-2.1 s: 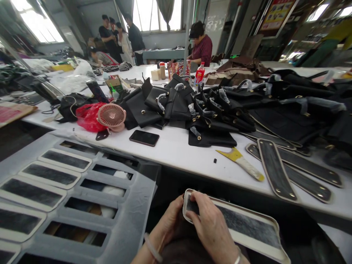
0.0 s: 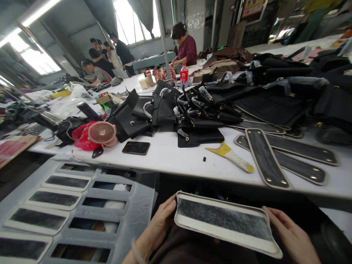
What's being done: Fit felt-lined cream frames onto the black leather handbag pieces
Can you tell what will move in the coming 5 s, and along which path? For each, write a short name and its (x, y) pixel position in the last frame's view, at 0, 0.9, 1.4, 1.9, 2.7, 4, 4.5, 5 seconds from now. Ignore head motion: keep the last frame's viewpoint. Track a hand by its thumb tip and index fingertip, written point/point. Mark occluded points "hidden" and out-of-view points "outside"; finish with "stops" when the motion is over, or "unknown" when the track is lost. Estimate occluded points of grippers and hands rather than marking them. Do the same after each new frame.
felt-lined cream frame on black handbag piece: (224, 220) (223, 218) (217, 219) (214, 218) (221, 221) (206, 221) (199, 220) (211, 222)
left hand: (175, 201)/(182, 193) (235, 207)/(246, 208) (235, 216)/(244, 209) (236, 220)/(244, 214) (198, 203)/(204, 203) unknown

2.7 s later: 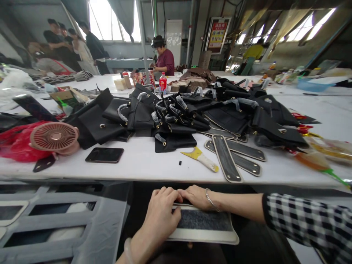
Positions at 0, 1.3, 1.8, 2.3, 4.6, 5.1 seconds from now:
felt-lined cream frame on black handbag piece: (195, 221) (183, 224) (176, 225) (187, 224) (191, 220) (191, 215)
right hand: (182, 197)/(180, 203) (160, 201)/(154, 203) (152, 201)/(149, 212) (160, 204)/(154, 199) unknown

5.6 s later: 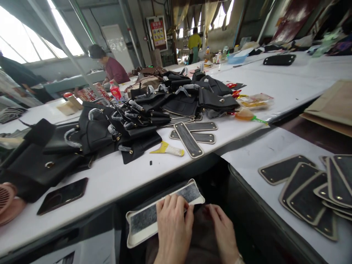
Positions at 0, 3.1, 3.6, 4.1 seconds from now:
felt-lined cream frame on black handbag piece: (163, 210) (159, 211) (166, 207) (190, 186)
right hand: (208, 205)/(205, 208) (184, 242)/(181, 224) (193, 191)/(186, 193) unknown

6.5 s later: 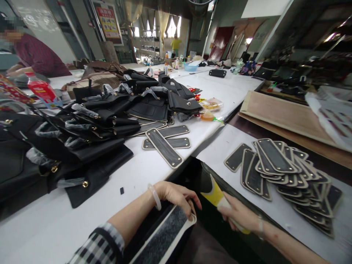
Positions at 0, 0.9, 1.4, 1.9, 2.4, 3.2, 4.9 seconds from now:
felt-lined cream frame on black handbag piece: (164, 238) (167, 234) (167, 233) (167, 232) (164, 233) (161, 246) (163, 252)
yellow scraper with taped handle: hidden (210, 232) (207, 233) (204, 235) (194, 235) (203, 214) (189, 192)
left hand: (192, 227)/(201, 212) (194, 227)/(202, 201) (192, 223)/(202, 199) (191, 222)/(201, 196) (188, 215)/(201, 192) (176, 201)/(184, 200) (178, 202)/(183, 209)

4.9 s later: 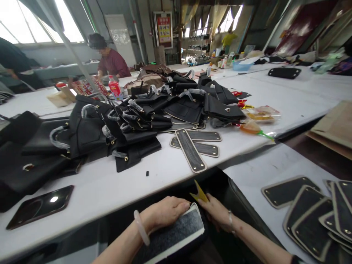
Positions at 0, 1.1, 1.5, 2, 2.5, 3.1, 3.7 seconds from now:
felt-lined cream frame on black handbag piece: (168, 238) (172, 230) (171, 231) (169, 236) (164, 243) (163, 238) (166, 238)
yellow scraper with taped handle: (205, 201) (204, 196) (204, 197) (205, 201) (206, 211) (220, 208) (208, 208)
left hand: (191, 204)/(195, 214) (191, 202)/(196, 195) (190, 202)/(196, 201) (190, 204)/(194, 205) (192, 208)/(197, 207) (191, 203)/(182, 216) (189, 204)/(180, 216)
right hand: (199, 197)/(204, 212) (188, 186)/(197, 188) (188, 188)/(197, 190) (188, 189)/(198, 193) (191, 194)/(198, 201) (214, 187)/(206, 205) (197, 203)/(192, 202)

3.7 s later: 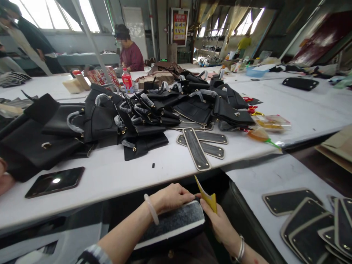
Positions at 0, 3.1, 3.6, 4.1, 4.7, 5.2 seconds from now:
felt-lined cream frame on black handbag piece: (169, 224) hidden hidden (153, 226) (152, 230) (157, 227)
yellow scraper with taped handle: (210, 203) (124, 209) (125, 210) (126, 210) (130, 209) (136, 211)
right hand: (200, 197)/(194, 196) (102, 228)/(123, 209) (104, 234)/(123, 212) (107, 228)/(125, 212) (108, 225)/(128, 210) (112, 221)/(132, 211)

